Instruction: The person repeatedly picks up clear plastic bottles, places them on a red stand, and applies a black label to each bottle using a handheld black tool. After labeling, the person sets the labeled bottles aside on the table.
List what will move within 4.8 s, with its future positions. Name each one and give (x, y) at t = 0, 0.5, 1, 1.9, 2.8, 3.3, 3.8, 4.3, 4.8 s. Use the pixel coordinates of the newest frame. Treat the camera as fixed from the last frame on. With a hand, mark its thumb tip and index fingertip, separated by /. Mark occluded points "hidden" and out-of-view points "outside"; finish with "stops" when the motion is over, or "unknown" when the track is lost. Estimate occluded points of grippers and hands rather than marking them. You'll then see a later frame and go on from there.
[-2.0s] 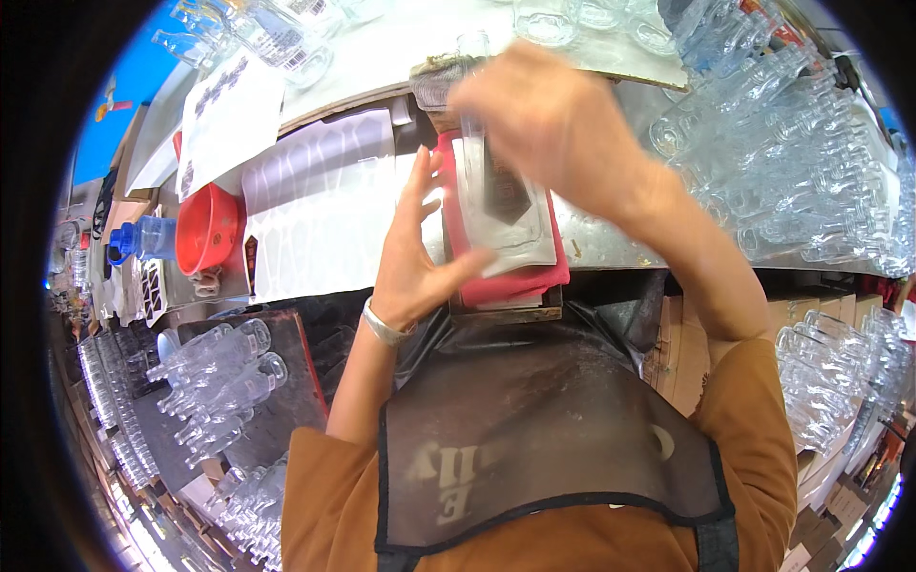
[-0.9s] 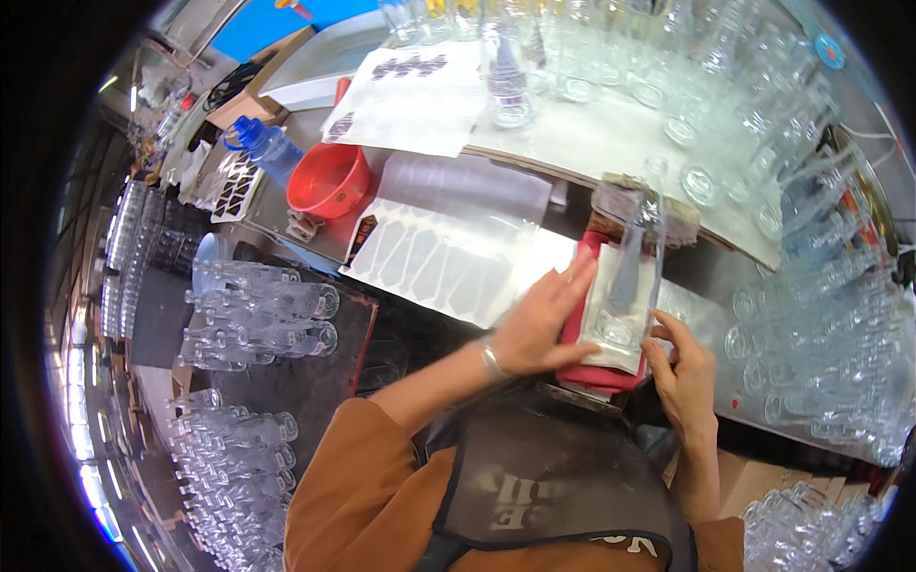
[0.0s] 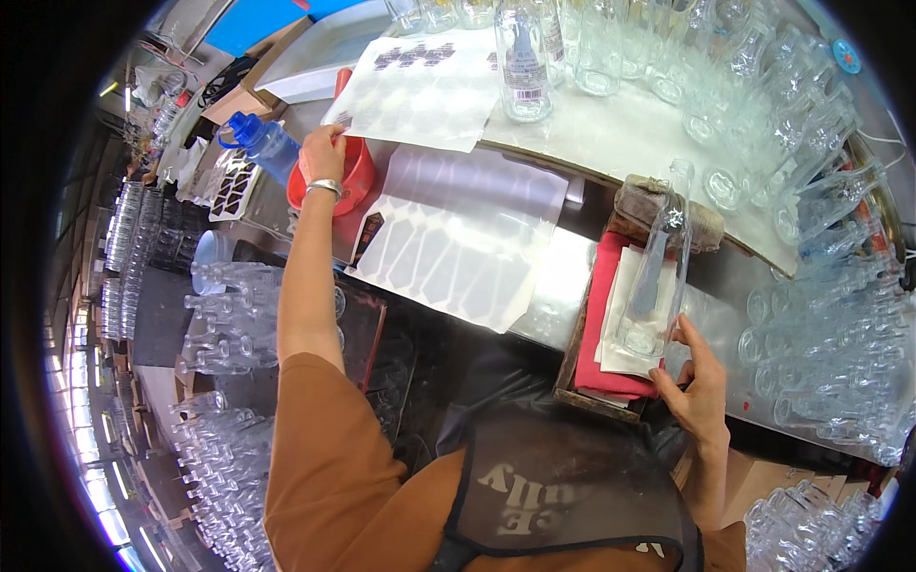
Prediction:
black squeegee card: hidden hidden hidden (664, 370) (684, 316) (718, 245) (708, 244) (700, 243) (646, 369)
clear bottle: (655, 272) (651, 272) (655, 267) (649, 278) (658, 287) (658, 287) (651, 306) (653, 285) (649, 283)
clear barcode label: (341, 123) (424, 153) (681, 298) (664, 293) (660, 296) (652, 292) (655, 301) (635, 287) (616, 282)
left hand: (342, 134)/(339, 128) (398, 139)/(405, 139) (643, 338)/(658, 323) (642, 303)/(655, 252) (642, 310)/(656, 260) (617, 357)/(618, 259) (628, 350)/(594, 250) (603, 342)/(591, 250) (594, 344)/(600, 259)
right hand: (658, 373)/(683, 316) (648, 358)/(675, 310) (643, 359)/(673, 313) (662, 298)/(665, 271) (698, 302)/(700, 279) (719, 243)/(721, 226) (654, 261)/(657, 252) (700, 256)/(697, 242) (656, 371)/(660, 351)

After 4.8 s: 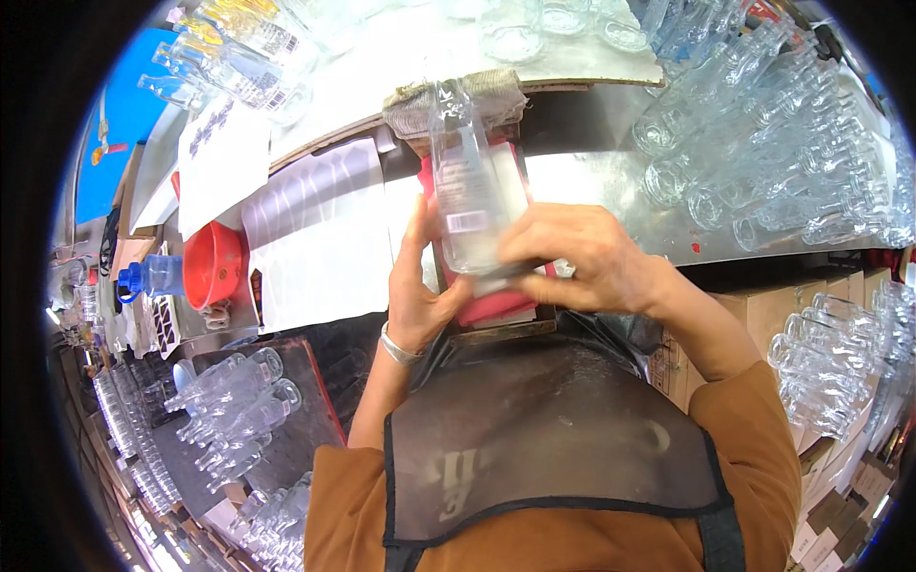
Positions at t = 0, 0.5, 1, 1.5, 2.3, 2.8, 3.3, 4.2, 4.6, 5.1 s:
black squeegee card: (504, 275) (516, 289) (529, 305) (681, 91) outside (562, 289) (553, 300) (601, 288) (555, 306) hidden
clear bottle: (464, 183) (478, 198) (462, 191) (302, 28) (307, 66) stops
clear bottle: (511, 24) (511, 24) (511, 24) (511, 24) (472, 40) (476, 164) (481, 163) (497, 167) (487, 171) (482, 176)
clear barcode label: (462, 197) (468, 207) (476, 221) (317, 44) (316, 56) stops
black tie-shaped label: (256, 290) (256, 290) (256, 290) (256, 290) (256, 290) (256, 290) (256, 290) (287, 288) (287, 306) (465, 174)
left hand: (468, 270)/(415, 190) (373, 189)/(334, 134) (448, 87)/(401, 48) outside (523, 151)/(408, 27) (474, 200)/(421, 143) (472, 190)/(441, 147) (340, 315)/(298, 281) (291, 327)/(293, 320) (448, 198)/(467, 183)
right hand: (522, 269)/(507, 248) (449, 169)/(452, 153) (538, 303)/(519, 277) outside unknown

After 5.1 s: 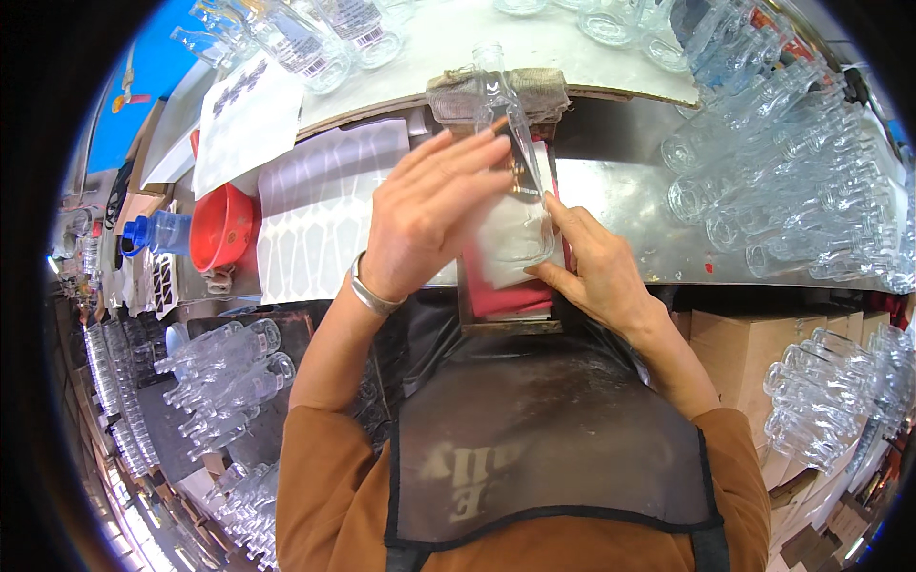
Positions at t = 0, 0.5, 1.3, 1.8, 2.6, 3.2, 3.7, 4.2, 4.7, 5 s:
black squeegee card: hidden hidden (576, 288) (585, 282) (576, 282) (577, 279) (583, 278) (537, 124) (530, 242) (582, 180)
black tie-shaped label: (512, 164) (509, 192) (512, 174) (517, 187) (517, 184) (518, 183) (518, 183) (518, 183) (515, 176) (519, 185)
left hand: (484, 187)/(506, 175) (503, 186)/(507, 137) (518, 182)/(502, 108) (519, 227)/(481, 155) (508, 211)/(477, 153) (510, 213)/(477, 154) (510, 213)/(478, 155) (515, 214)/(478, 155) (435, 141)/(462, 136) (484, 109)/(498, 134)
right hand: (539, 265)/(548, 191) (554, 259)/(550, 191) (536, 211)/(544, 176) (546, 199)/(544, 178) (533, 203)/(539, 179) (534, 204)/(539, 179) (551, 190)/(545, 178) (551, 114)/(537, 83) (556, 240)/(523, 219) (548, 104)/(542, 130)

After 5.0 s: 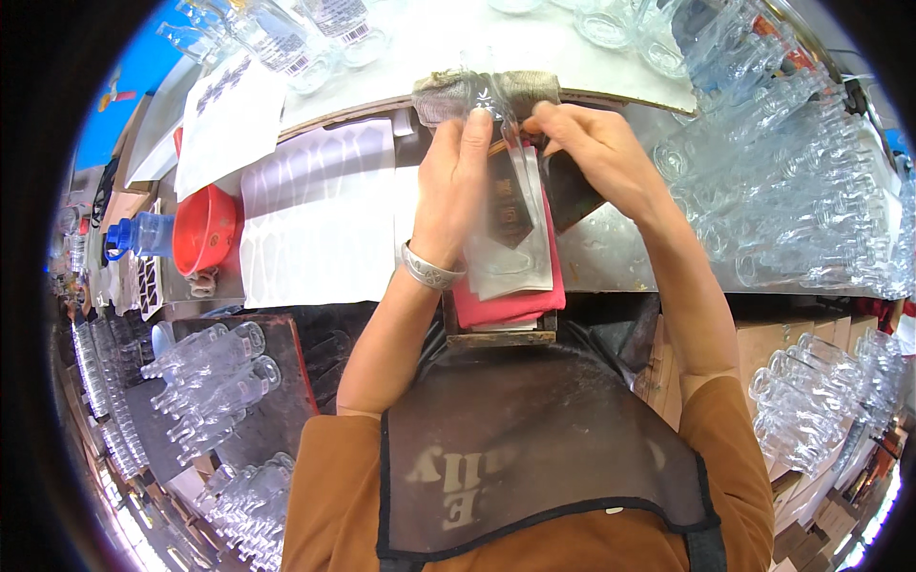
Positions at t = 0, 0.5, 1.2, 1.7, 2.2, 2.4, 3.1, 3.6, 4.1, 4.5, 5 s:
black squeegee card: (571, 190) (563, 193) (582, 155) (530, 83) (518, 61) (570, 91) (555, 194) (561, 170) (522, 67) (492, 194) (487, 275)
black tie-shaped label: (505, 197) (508, 198) (506, 194) (506, 197) (510, 196) (504, 196) (503, 196) (502, 191) (507, 193) (517, 212) (498, 181)
left hand: (471, 114)/(485, 139) (469, 115)/(494, 136) (468, 115)/(497, 133) (468, 118)/(505, 142) (459, 89)/(491, 141) (483, 101)/(491, 135) (467, 107)/(504, 139) (439, 119)/(473, 127) (508, 282)/(444, 180) (510, 277)/(441, 180) (508, 281)/(423, 185)
right hand: (538, 111)/(531, 136) (496, 111)/(517, 154) (577, 102)/(553, 100) (530, 77)/(518, 49) (529, 54)/(519, 27) (576, 66)/(562, 48) (496, 114)/(522, 156) (552, 109)/(535, 116) (519, 79)/(505, 48) (512, 196)/(482, 179) (514, 263)/(486, 253)

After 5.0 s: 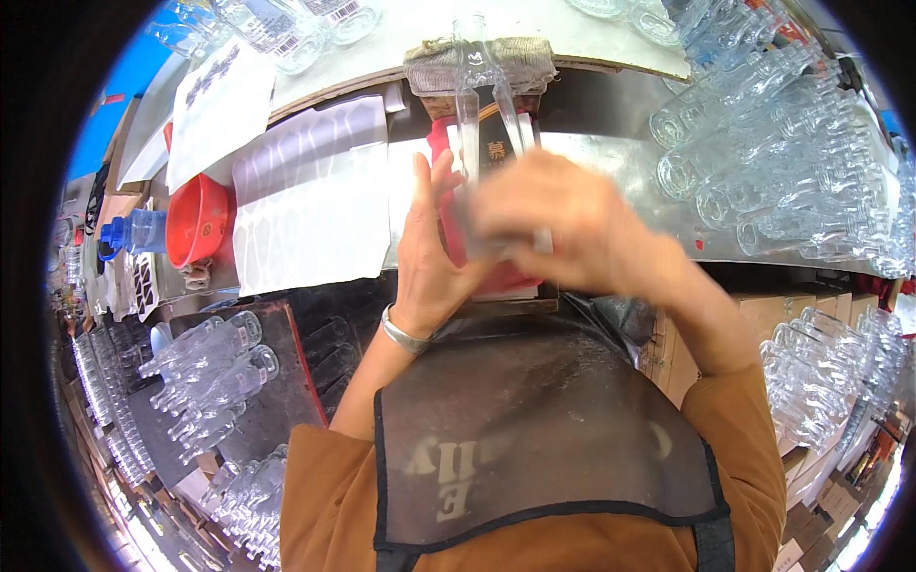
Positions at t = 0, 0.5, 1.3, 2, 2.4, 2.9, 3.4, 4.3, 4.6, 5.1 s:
black squeegee card: (487, 236) (532, 258) (533, 147) (594, 279) (614, 253) (608, 259) hidden hidden (619, 191) (578, 153)
clear bottle: (492, 146) (487, 156) (494, 151) (499, 135) (511, 139) (511, 139) (493, 137) (490, 141) (493, 147) (498, 149)
black tie-shaped label: (495, 146) (489, 164) (495, 158) (493, 145) (508, 158) (508, 158) (493, 150) (487, 145) (491, 144) (496, 146)
clear barcode label: hidden hidden hidden (217, 62) (217, 62) (249, 111) (299, 113) (495, 156) stops
left hand: (508, 248)/(418, 150) (496, 243)/(424, 150) (509, 239)/(435, 148) (520, 240)/(470, 157) (254, 66)/(220, 63) (271, 129)/(245, 109) (373, 130)/(351, 87) (495, 179)/(483, 112) (489, 173)/(491, 111) (495, 173)/(494, 113)
right hand: (514, 223)/(485, 211) (549, 242)/(525, 220) (543, 182)/(521, 155) (561, 201)/(552, 188) (602, 181)/(598, 169) (593, 187)/(591, 165) (523, 241)/(537, 164) (554, 223)/(557, 169) (646, 143)/(615, 152) (588, 139)/(577, 108)

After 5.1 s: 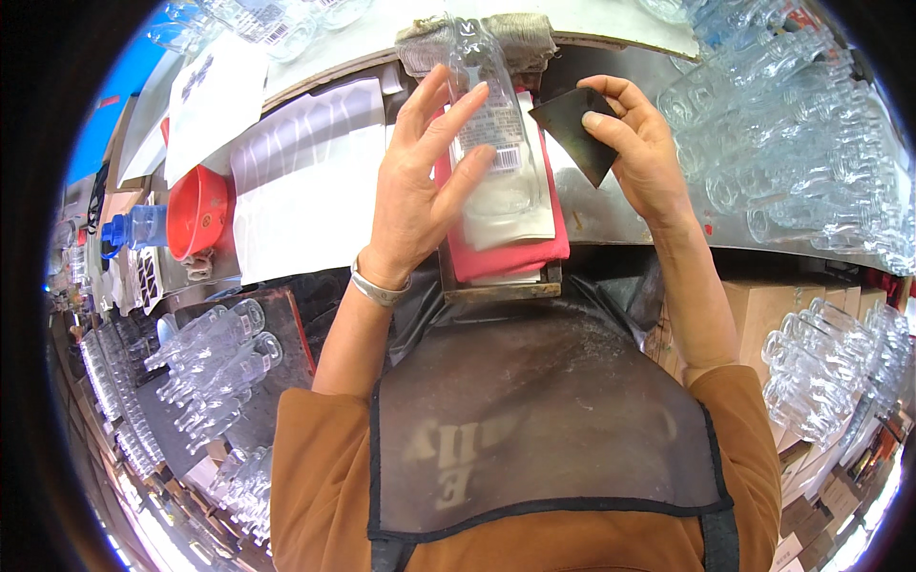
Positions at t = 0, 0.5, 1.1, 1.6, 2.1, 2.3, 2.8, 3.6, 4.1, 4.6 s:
black squeegee card: (577, 132) (528, 84) (424, 44) (476, 184) (550, 70) (502, 12) (545, 304) (497, 168) (451, 178) (436, 206)
clear bottle: (491, 129) (489, 136) (494, 138) (487, 114) (487, 127) (487, 125) (470, 144) (234, 435) (229, 418) hidden
black tie-shaped label: (490, 126) hidden hidden hidden (485, 124) (482, 122) (465, 153) hidden hidden hidden
clear barcode label: (492, 137) (489, 141) (495, 136) (491, 109) (488, 139) (491, 138) (483, 163) hidden hidden hidden
left hand: (489, 154)/(486, 92) (488, 156)/(469, 80) (527, 213)/(421, 106) (512, 227)/(451, 122) (485, 223)/(439, 123) (441, 77)/(406, 23) (463, 9)/outside (204, 439)/(203, 451) (201, 425)/(202, 436) (157, 451)/(159, 467)
right hand: (586, 116)/(575, 85) (531, 81)/(509, 43) (466, 56)/(441, 42) (513, 151)/(497, 122) (549, 78)/(541, 58) (505, 43)/(495, 18) (544, 282)/(522, 268) (500, 151)/(481, 133) (449, 166)/(438, 150) (437, 200)/(433, 185)

